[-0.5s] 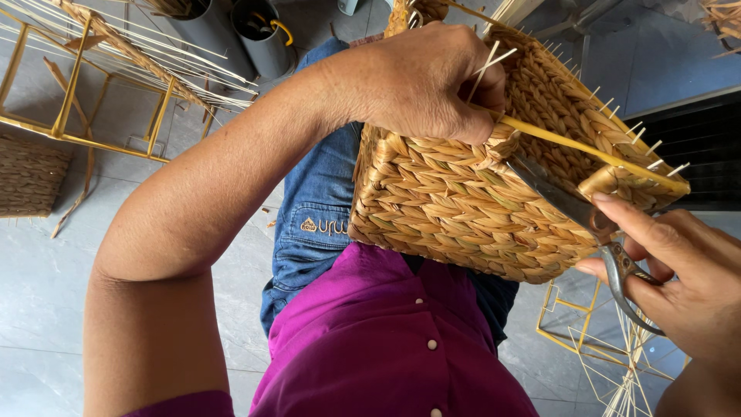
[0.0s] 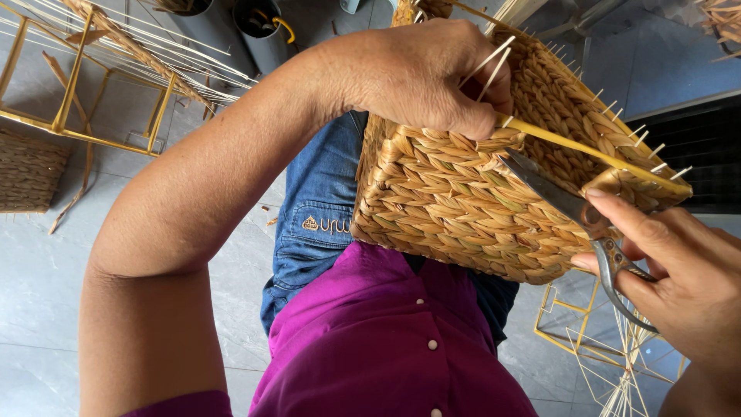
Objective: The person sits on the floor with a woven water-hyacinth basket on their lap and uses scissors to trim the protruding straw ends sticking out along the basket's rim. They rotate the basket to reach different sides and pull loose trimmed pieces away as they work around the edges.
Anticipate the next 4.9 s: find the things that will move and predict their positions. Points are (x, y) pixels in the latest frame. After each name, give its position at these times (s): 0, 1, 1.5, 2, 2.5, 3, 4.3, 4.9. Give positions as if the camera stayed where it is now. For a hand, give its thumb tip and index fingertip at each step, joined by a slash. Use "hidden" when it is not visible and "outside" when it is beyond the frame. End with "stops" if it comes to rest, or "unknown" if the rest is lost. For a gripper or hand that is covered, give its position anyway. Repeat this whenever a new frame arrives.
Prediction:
woven water-hyacinth basket: (500, 168) (499, 168) (501, 169) (502, 164) (504, 158) stops
metal scissors: (592, 224) (576, 226) (547, 210) (566, 223) (562, 225) (592, 228) (525, 247) (523, 243)
left hand: (488, 135)/(491, 123) (475, 130)/(476, 120) (472, 136)/(484, 112) (477, 115)/(488, 112) (466, 167)/(491, 127) (469, 157)/(487, 133) (447, 182)/(444, 165) (470, 172)/(468, 162)
right hand: (579, 258)/(600, 187) (579, 276)/(587, 197) (562, 293)/(567, 201) (577, 290)/(580, 194) (565, 295)/(573, 203) (567, 262)/(606, 199) (505, 279)/(544, 227) (500, 278)/(539, 228)

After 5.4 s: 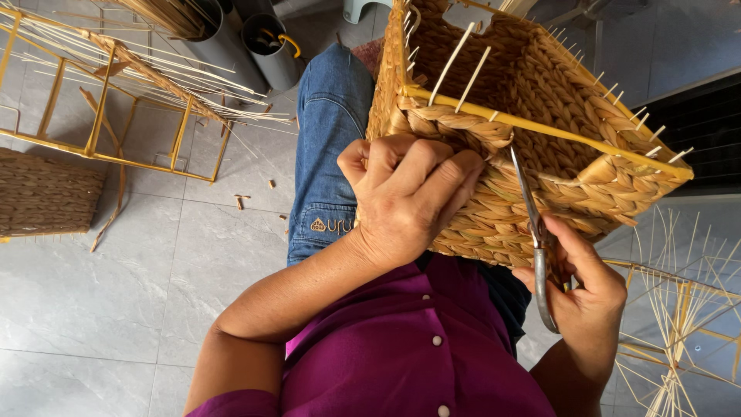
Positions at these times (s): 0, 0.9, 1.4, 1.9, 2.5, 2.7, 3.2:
woven water-hyacinth basket: (509, 145) (509, 145) (509, 143) (504, 143) (488, 154) stops
metal scissors: (537, 232) (523, 239) (527, 243) (526, 237) (594, 156) (555, 133) (547, 131)
left hand: (471, 169)/(476, 152) (424, 110)/(422, 75) (420, 106)/(421, 71) (406, 98)/(413, 62) (499, 72)/(491, 54) (508, 78)/(504, 56) (507, 73)/(502, 56)
right hand: (515, 269)/(552, 217) (510, 276)/(536, 221) (516, 282)/(540, 225) (519, 280)/(542, 222) (590, 219)/(598, 125) (567, 199)/(561, 112) (562, 192)/(555, 106)

